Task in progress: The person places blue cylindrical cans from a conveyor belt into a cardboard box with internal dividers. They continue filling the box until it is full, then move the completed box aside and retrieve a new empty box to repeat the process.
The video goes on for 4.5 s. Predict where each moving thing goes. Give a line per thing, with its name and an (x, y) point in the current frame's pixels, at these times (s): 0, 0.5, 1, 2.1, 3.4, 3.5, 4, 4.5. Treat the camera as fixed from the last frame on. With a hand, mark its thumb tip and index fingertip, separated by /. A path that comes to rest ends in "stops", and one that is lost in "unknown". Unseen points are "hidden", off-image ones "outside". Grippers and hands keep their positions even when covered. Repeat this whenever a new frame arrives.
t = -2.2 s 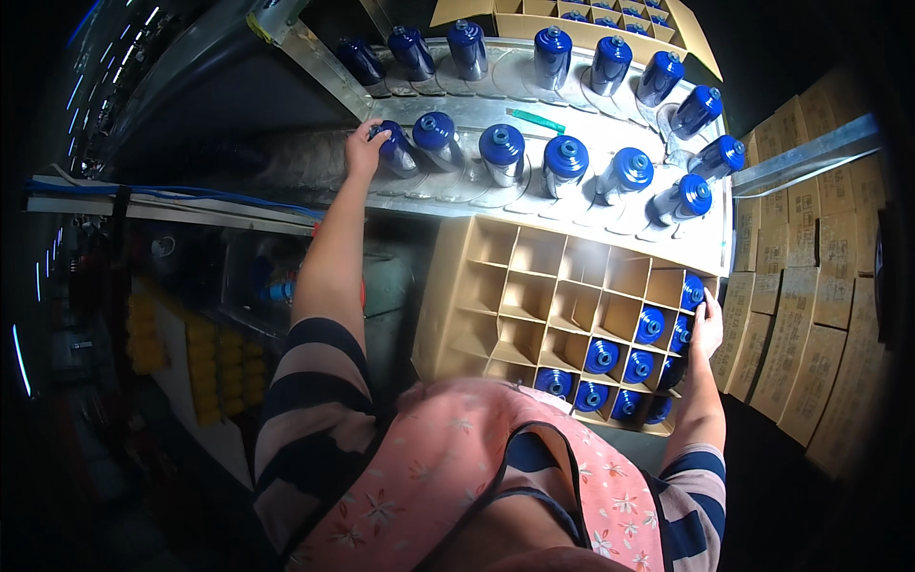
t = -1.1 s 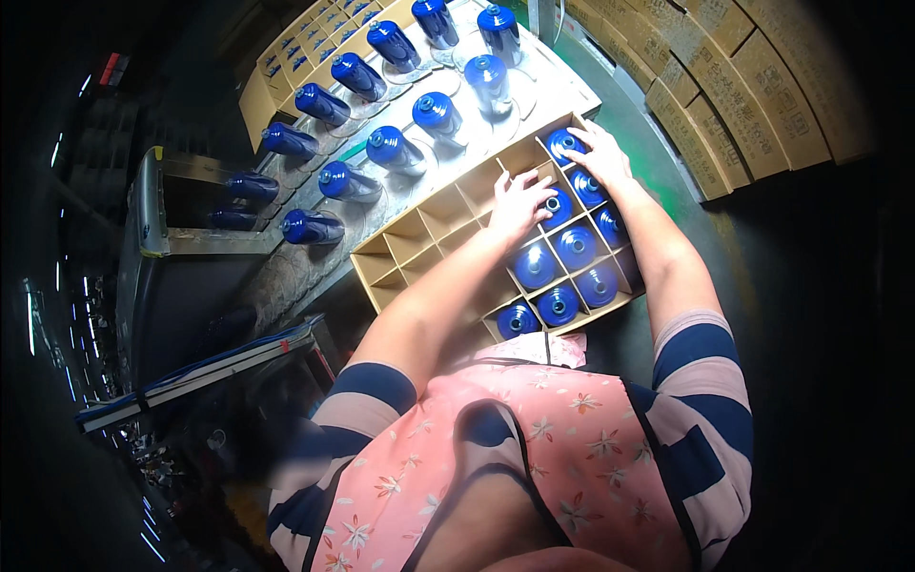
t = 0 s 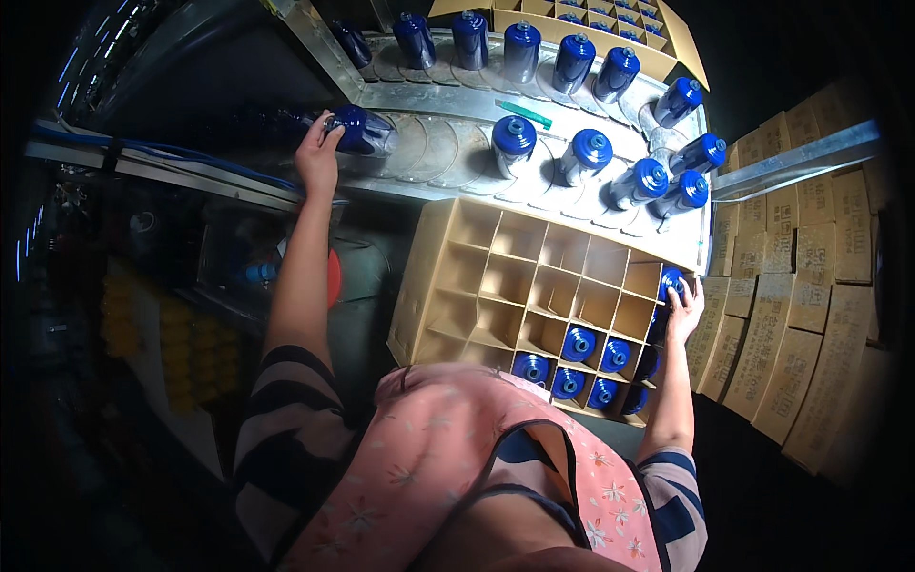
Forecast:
blue bottle: (359, 132) (422, 110) (733, 188) stops
blue bottle: (671, 285) (660, 218) (541, 127) (753, 194) stops
blue bottle: (578, 343) (578, 343) (578, 343) (652, 364) (698, 166) (674, 163) (692, 175) (692, 175)
left hand: (339, 127)/(328, 112) (412, 130)/(396, 110) (472, 275)/(447, 241) (486, 285)/(479, 243) (489, 290)/(482, 255) (483, 289)/(479, 255) (470, 284)/(462, 252) (426, 189)/(413, 162)
right hand: (671, 290)/(698, 278) (701, 252)/(713, 222) (529, 136)/(535, 118) (629, 373)/(631, 352) (647, 158)/(643, 151) (629, 160)/(630, 154) (680, 209)/(686, 192) (703, 314)/(708, 318)

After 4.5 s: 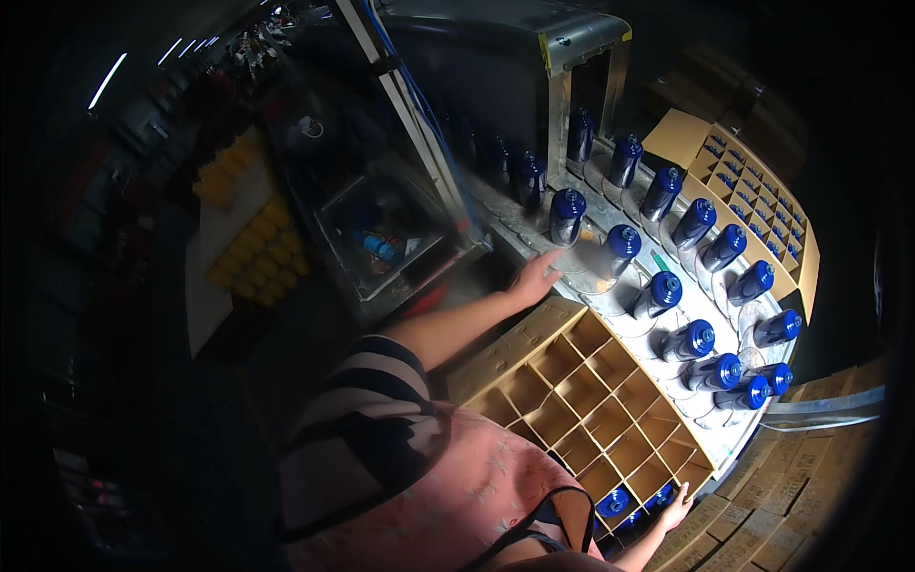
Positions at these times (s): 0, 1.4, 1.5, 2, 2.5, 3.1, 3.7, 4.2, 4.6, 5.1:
blue bottle: hidden (582, 223) (589, 228) (597, 253) (620, 266) hidden hidden hidden hidden hidden
blue bottle: (535, 465) (535, 465) (535, 465) (535, 465) (535, 465) (526, 386) (543, 376) (588, 363) (599, 334) (638, 228)
blue bottle: (646, 491) (646, 491) (646, 491) (646, 491) (646, 491) (632, 428) (631, 428) (634, 432) (631, 426) (630, 441)
left hand: (560, 273)/(562, 250) (587, 214)/(588, 200) (594, 221)/(594, 209) (584, 246)/(590, 233) (549, 303)/(563, 284) (525, 385)/(536, 395) (552, 372)/(569, 377) (587, 329)/(604, 324) (569, 291)/(586, 275) (619, 191)/(621, 174)
right hand: (687, 485)/(690, 492) (666, 480)/(669, 491) (666, 481)/(671, 491) (649, 445)/(655, 457) (658, 439)/(663, 440) (621, 429)/(640, 428) (626, 429)/(639, 429) (629, 435)/(641, 434) (630, 430)/(640, 427) (630, 445)/(642, 443)

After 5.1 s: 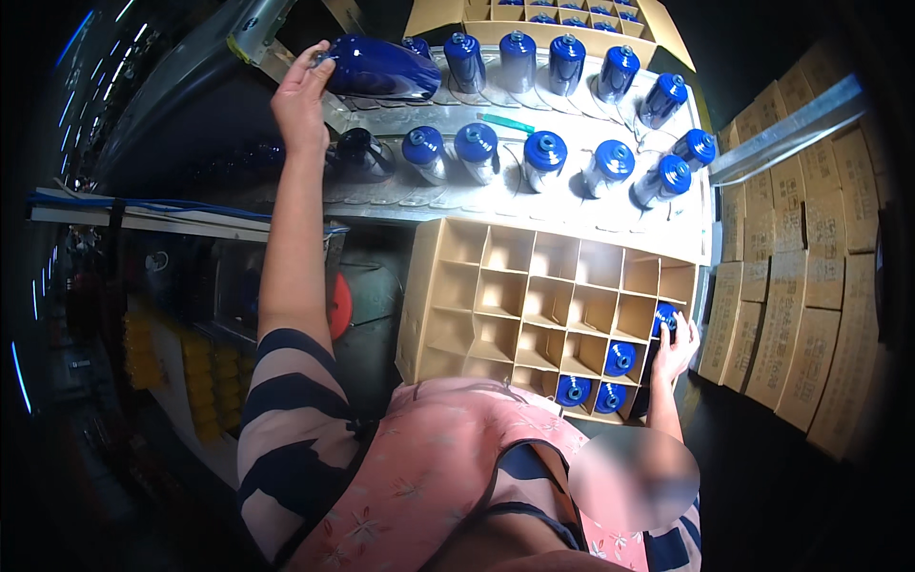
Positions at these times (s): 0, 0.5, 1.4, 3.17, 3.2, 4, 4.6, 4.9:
blue bottle: (379, 69) (372, 243) (445, 92) (471, 70) stops
blue bottle: hidden hidden hidden (485, 152) (487, 153) (509, 156) (597, 180) (630, 191)
blue bottle: (665, 320) (666, 317) (670, 321) (666, 320) (666, 319) (677, 322) (682, 314) (686, 314)
left hand: (332, 60)/(322, 44) (313, 254)/(323, 234) (437, 72)/(428, 62) (493, 125)/(485, 106) (497, 124)/(489, 107) (518, 125)/(509, 100) (571, 155)/(570, 138) (608, 162)/(605, 144)
right hand: (665, 329)/(679, 316) (667, 323)/(679, 311) (670, 330)/(682, 317) (667, 317)/(678, 308) (667, 316)/(678, 308) (676, 316)/(687, 307) stops

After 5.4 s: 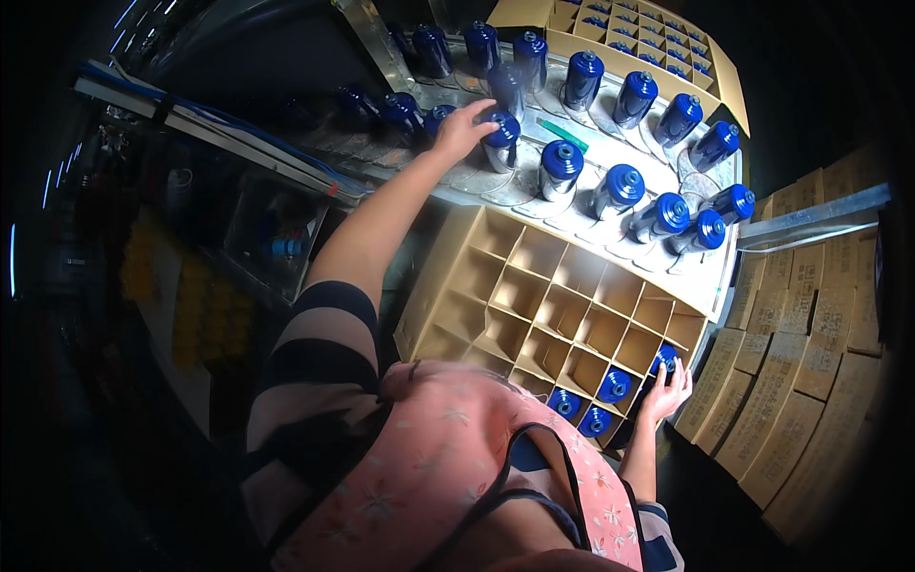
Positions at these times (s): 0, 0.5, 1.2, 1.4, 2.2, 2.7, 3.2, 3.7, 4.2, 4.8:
blue bottle: (505, 90) (505, 90) (505, 90) (505, 90) (505, 90) (505, 90) (505, 90) (505, 90) (427, 101) (401, 134)
blue bottle: (499, 140) (520, 156) (539, 160) (539, 160) hidden hidden hidden hidden hidden hidden
blue bottle: hidden hidden (376, 116) (376, 116) (430, 135) (453, 136) hidden hidden hidden hidden
blue bottle: (665, 360) (683, 366) (692, 372) (684, 378) (669, 388) (663, 377) (534, 169) (514, 172) (529, 179) (529, 179)
left hand: (494, 128)/(490, 104) (552, 151)/(546, 129) (444, 212)/(447, 201) (407, 220)/(407, 205) (436, 129)/(437, 116) (409, 227)/(408, 208) (404, 238)/(403, 218) (386, 222)/(391, 211) (423, 92)/(420, 77) (398, 124)/(400, 115)
right hand: (665, 367)/(678, 360) (667, 368)/(681, 362) (658, 373)/(675, 367) (645, 375)/(664, 368) (616, 366)/(635, 358) (594, 342)/(610, 331) (412, 121)/(415, 102) (425, 130)/(434, 112) (543, 312)/(569, 319) (542, 326)/(559, 325)

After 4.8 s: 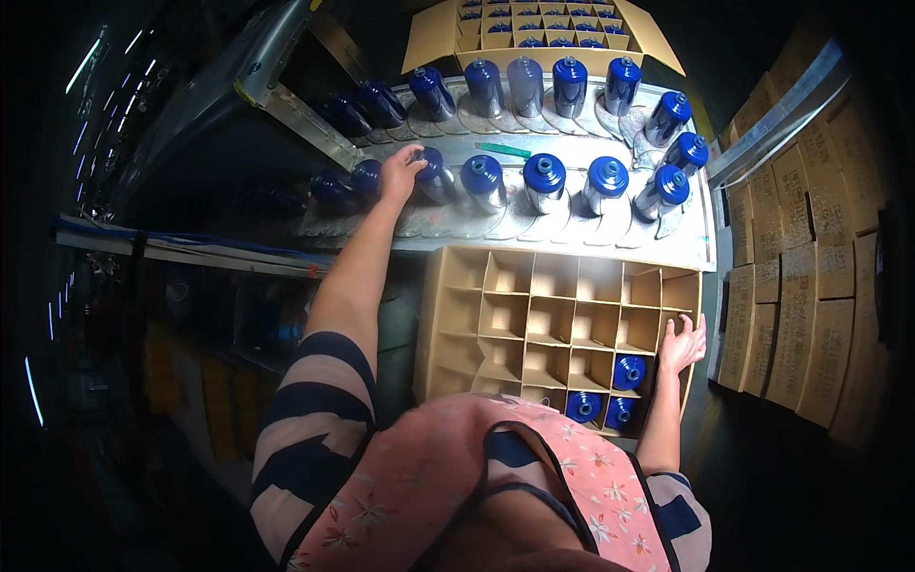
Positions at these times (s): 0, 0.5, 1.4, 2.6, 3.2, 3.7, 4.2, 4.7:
blue bottle: (433, 174) (479, 174) (479, 174) hidden hidden hidden hidden hidden
blue bottle: (629, 372) (629, 372) (691, 374) (591, 139) (779, 137) stops
blue bottle: hidden hidden hidden hidden (631, 69) (755, 121) stops
blue bottle: hidden hidden hidden hidden hidden (654, 108) (701, 111) (701, 111)
blue bottle: hidden hidden hidden hidden hidden (403, 160) (432, 173) (453, 174)
blue bottle: hidden hidden hidden hidden hidden hidden (365, 151) (396, 157)
blue bottle: hidden (679, 373) (720, 369) (739, 378) stops
left hand: (425, 162)/(421, 149) (483, 185)/(483, 162) (702, 382)/(714, 371) (509, 159)/(503, 139) (407, 150)/(387, 134) (459, 163)/(449, 138) (422, 158)/(409, 145) (387, 147)/(360, 137)
right hand: (673, 325)/(685, 317) (690, 351)/(697, 338) (720, 377)/(730, 363) (740, 381)/(749, 367) stops

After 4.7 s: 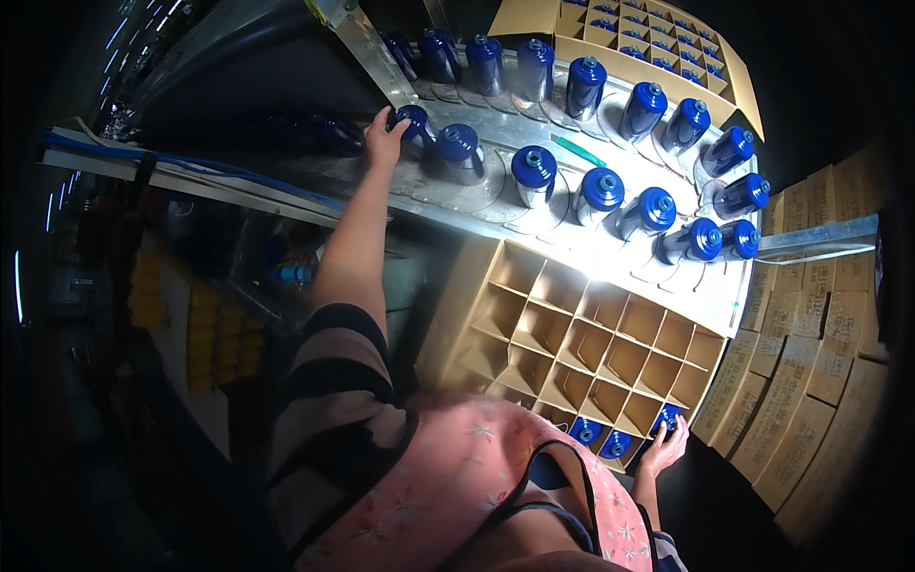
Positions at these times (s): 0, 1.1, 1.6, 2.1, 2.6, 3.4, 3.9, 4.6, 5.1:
blue bottle: hidden hidden hidden (457, 149) (596, 200) (561, 186) (592, 199) (609, 210) (609, 210)
blue bottle: (668, 420) (669, 414) (667, 414) (661, 414) (663, 415) (664, 419) (718, 375) (671, 225) (699, 244)
blue bottle: hidden hidden hidden hidden hidden hidden (505, 154) (505, 154) (536, 165)
left hand: (406, 120)/(387, 107) (473, 237)/(458, 226) (489, 290)/(479, 279) (526, 184)/(517, 154) (595, 185)/(599, 167) (569, 162)/(565, 132) (577, 175)/(577, 155) (474, 171)/(463, 144) (542, 158)/(537, 138)
right hand: (665, 425)/(679, 416) (661, 430)/(671, 423) (663, 426)/(677, 420) (659, 425)/(674, 421) (660, 426)/(674, 422) (661, 427)/(674, 420) (737, 401)/(754, 390) (681, 223)/(697, 216) (728, 364)/(740, 361)

